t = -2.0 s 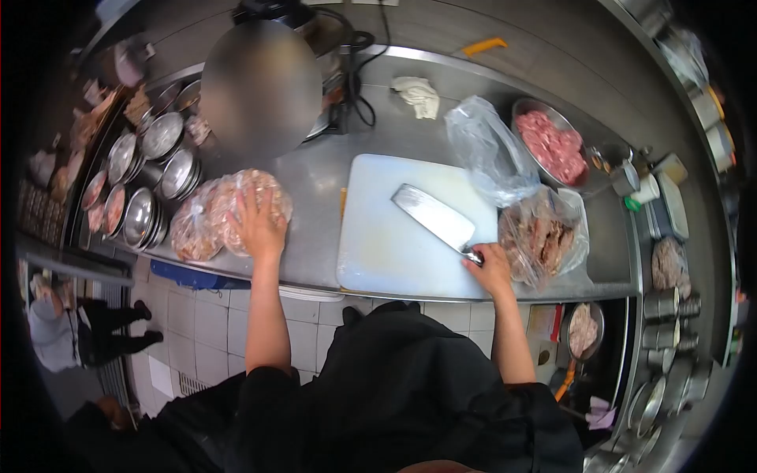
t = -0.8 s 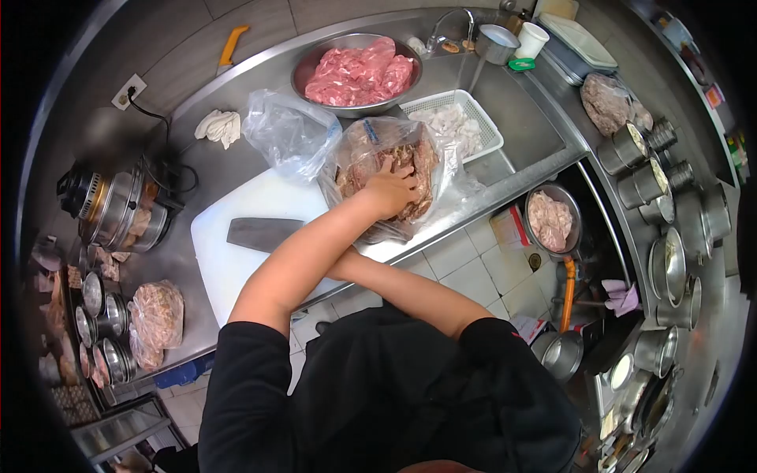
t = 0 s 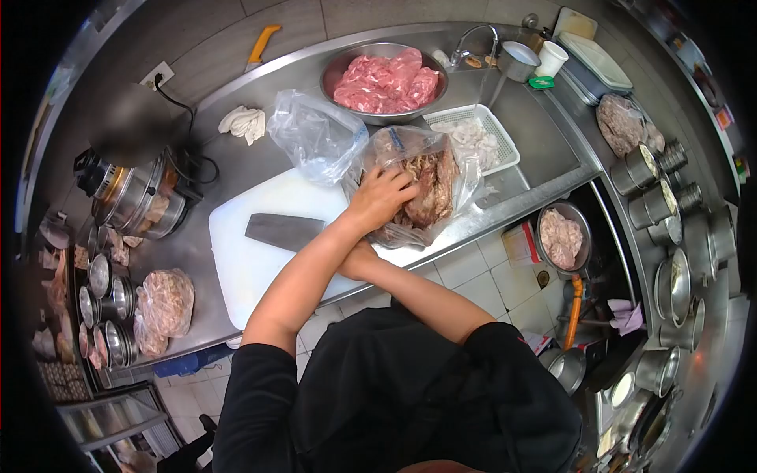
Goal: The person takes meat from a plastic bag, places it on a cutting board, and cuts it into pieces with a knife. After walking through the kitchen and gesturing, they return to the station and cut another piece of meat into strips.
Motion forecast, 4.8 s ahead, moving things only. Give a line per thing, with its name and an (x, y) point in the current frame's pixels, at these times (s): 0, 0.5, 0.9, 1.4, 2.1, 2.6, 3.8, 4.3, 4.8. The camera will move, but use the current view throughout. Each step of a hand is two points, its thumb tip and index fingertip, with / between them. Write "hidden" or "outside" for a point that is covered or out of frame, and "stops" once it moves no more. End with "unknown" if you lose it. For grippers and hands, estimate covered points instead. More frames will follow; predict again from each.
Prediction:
steel cleaver: (287, 232) (279, 228) (262, 227) (290, 238) (245, 246) (283, 241) (322, 244) (315, 246) (269, 259)
piece of cooked brown meat: (396, 189) (415, 189) (359, 128) (228, 211) (224, 274) (204, 275) (255, 241) (262, 260) (264, 261)
left hand: (401, 199)/(415, 190) (417, 196)/(432, 192) (360, 113)/(366, 107) (213, 204)/(213, 197) (213, 279)/(209, 277) (190, 276)/(187, 274) (251, 251)/(250, 236) (255, 264)/(250, 258) (257, 265)/(251, 257)
right hand: (326, 255)/(326, 241) (329, 259)/(324, 237) (329, 264)/(324, 247) (333, 262)/(328, 249) (290, 281)/(299, 270) (316, 273)/(330, 265) (349, 274)/(353, 269) (343, 273)/(350, 271) (310, 271)/(316, 261)

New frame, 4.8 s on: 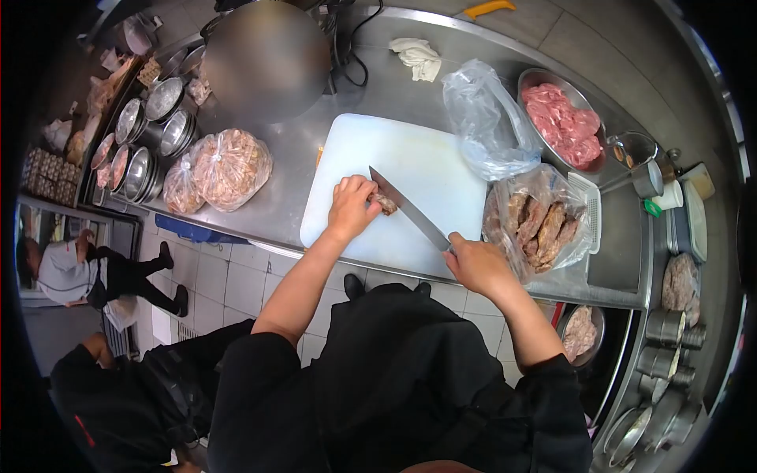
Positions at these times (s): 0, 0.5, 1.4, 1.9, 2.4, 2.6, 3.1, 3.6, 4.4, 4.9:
steel cleaver: (412, 210) (379, 180) (385, 183) (378, 188) (371, 175) (389, 173) (396, 206) (357, 171) (376, 192) (436, 190)
left hand: (375, 201)/(375, 189) (373, 201)/(372, 190) (371, 198)/(367, 190) (371, 197)/(366, 190) (363, 203)/(361, 198) (364, 202)/(363, 196) (364, 198)/(365, 194) (366, 209)/(365, 205) (366, 194)/(365, 191) (377, 180)/(377, 173)
right hand: (449, 251)/(457, 244) (410, 219)/(416, 212) (420, 219)/(426, 213) (413, 224)/(417, 217) (402, 211)/(412, 206) (423, 214)/(432, 208) (435, 239)/(444, 232) (389, 206)/(391, 194) (406, 229)/(413, 223) (458, 228)/(466, 224)

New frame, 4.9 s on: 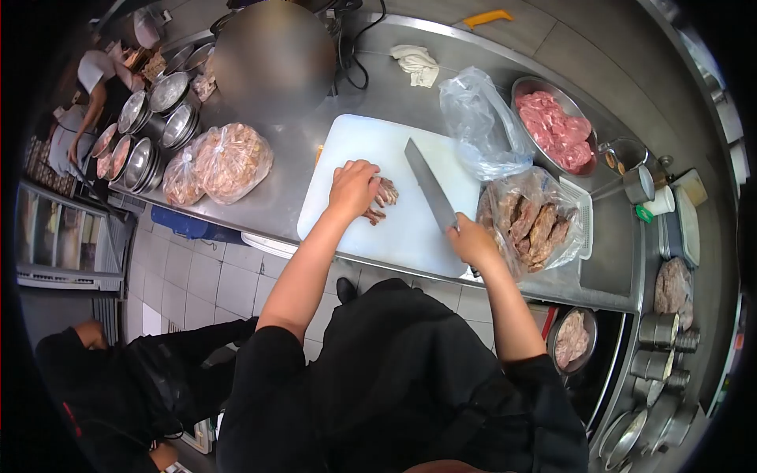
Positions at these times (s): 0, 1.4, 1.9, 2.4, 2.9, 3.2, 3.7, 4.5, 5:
steel cleaver: (432, 187) (396, 170) (403, 163) (398, 184) (397, 181) (384, 166) (398, 164) (413, 189) (410, 189)
piece of cooked brown meat: (381, 197) (387, 206) (376, 208) (379, 211) (392, 207) (387, 208) (368, 211) (378, 203) (381, 202)
left hand: (375, 176)/(375, 168) (392, 193)/(395, 190) (382, 183)/(383, 180) (371, 201)/(371, 196) (387, 196)/(387, 195) (388, 196)/(387, 195) (370, 184)/(374, 179) (369, 191)/(371, 187) (370, 194)/(376, 186)
right hand: (452, 223)/(460, 221) (421, 207)/(428, 203) (424, 195)/(431, 196) (422, 217)/(430, 214) (424, 215)/(433, 214) (408, 198)/(414, 185) (420, 201)/(429, 202) (426, 225)/(430, 225) (426, 225)/(430, 222)

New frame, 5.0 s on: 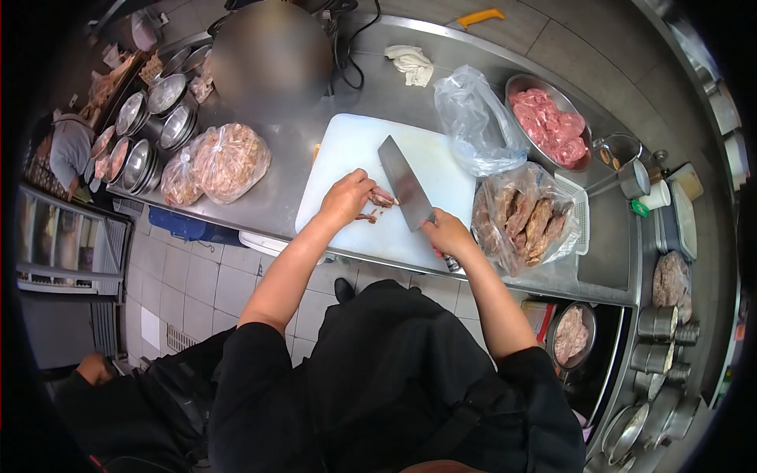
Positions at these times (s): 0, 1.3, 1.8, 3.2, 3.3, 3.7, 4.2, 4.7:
steel cleaver: (407, 184) (382, 169) (388, 172) (374, 166) (374, 160) (376, 182) (365, 176) (375, 176)
left hand: (367, 191)/(373, 183) (381, 190)/(387, 183) (376, 186)/(380, 182) (374, 186)/(377, 182) (372, 188)/(374, 185) (376, 201)/(377, 198) (377, 199)/(377, 197) (345, 210)/(345, 207)
right hand: (423, 219)/(427, 218) (413, 204)/(414, 197) (419, 200)/(424, 196) (402, 195)/(408, 189) (401, 192)/(406, 192) (417, 210)/(420, 202) (407, 203)/(408, 196) (410, 212)/(415, 203)

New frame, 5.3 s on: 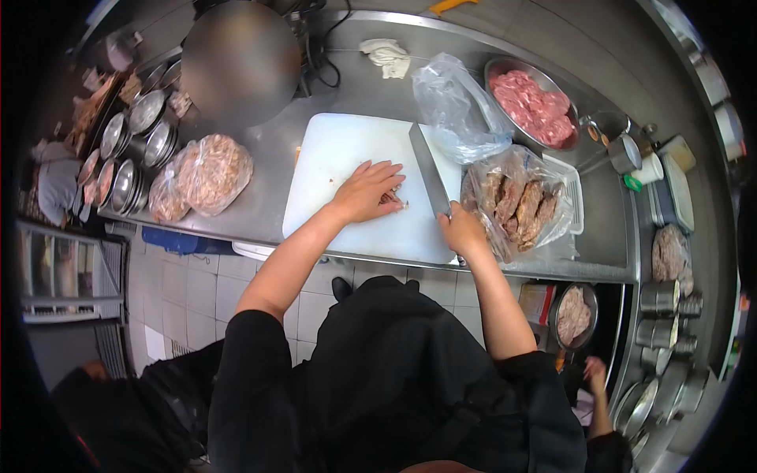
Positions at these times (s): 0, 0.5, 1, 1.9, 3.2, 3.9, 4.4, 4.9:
steel cleaver: (431, 173) (432, 172) (429, 172) (405, 165) (359, 155) (354, 160) (355, 166) (348, 167)
piece of cooked brown meat: (388, 195) (374, 202) (350, 194) (367, 185) (365, 189) (361, 190) (358, 189) (367, 184)
left hand: (393, 198)/(398, 173) (383, 212)/(380, 186) (400, 190)/(401, 187) (376, 188)/(364, 168) (362, 178)/(360, 176) (354, 182)/(352, 177) (347, 182)/(345, 178) (349, 183)/(346, 180)
right hand: (441, 213)/(451, 212) (442, 213)/(451, 213) (442, 214)/(449, 211) (426, 205)/(436, 202) (377, 188)/(384, 187) (377, 189)/(386, 189) (381, 203)/(388, 197) (369, 206)/(378, 197)

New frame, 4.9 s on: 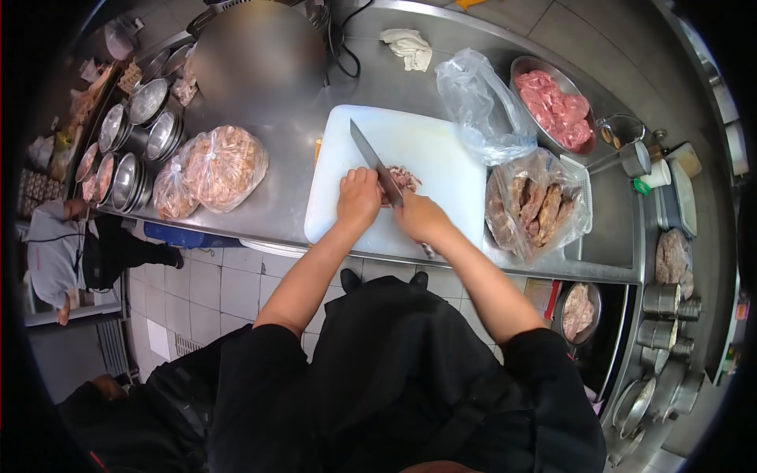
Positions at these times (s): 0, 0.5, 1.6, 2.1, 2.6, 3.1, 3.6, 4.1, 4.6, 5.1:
steel cleaver: (377, 166) (378, 173) (357, 165) (353, 170) (367, 165) (438, 207) (402, 202) (527, 117) (542, 153) (464, 194)
piece of cooked brown meat: (397, 184) (396, 183) (392, 177) (390, 176) (395, 178) (406, 187) (391, 168) (493, 111) (444, 100) (444, 100)
clear bluish plastic bag: (484, 106) (484, 106) (484, 106) (484, 106) (484, 106) (484, 106) (484, 106) (484, 106) (442, 91) (442, 85)
left hand: (377, 182)/(374, 178) (372, 186)/(369, 181) (364, 190)/(361, 189) (355, 200)/(355, 198) (365, 216)/(355, 199) (416, 188)/(410, 158) (400, 155)/(398, 142) (497, 88)/(496, 89) (432, 87)/(419, 76) (374, 88)/(374, 88)
right hand: (400, 208)/(408, 197) (406, 214)/(412, 209) (386, 203)/(391, 194) (382, 203)/(387, 195) (391, 203)/(393, 199) (438, 250)/(438, 252) (397, 238)/(398, 241) (527, 152)/(527, 155) (543, 198)/(539, 203) (478, 244)/(481, 246)

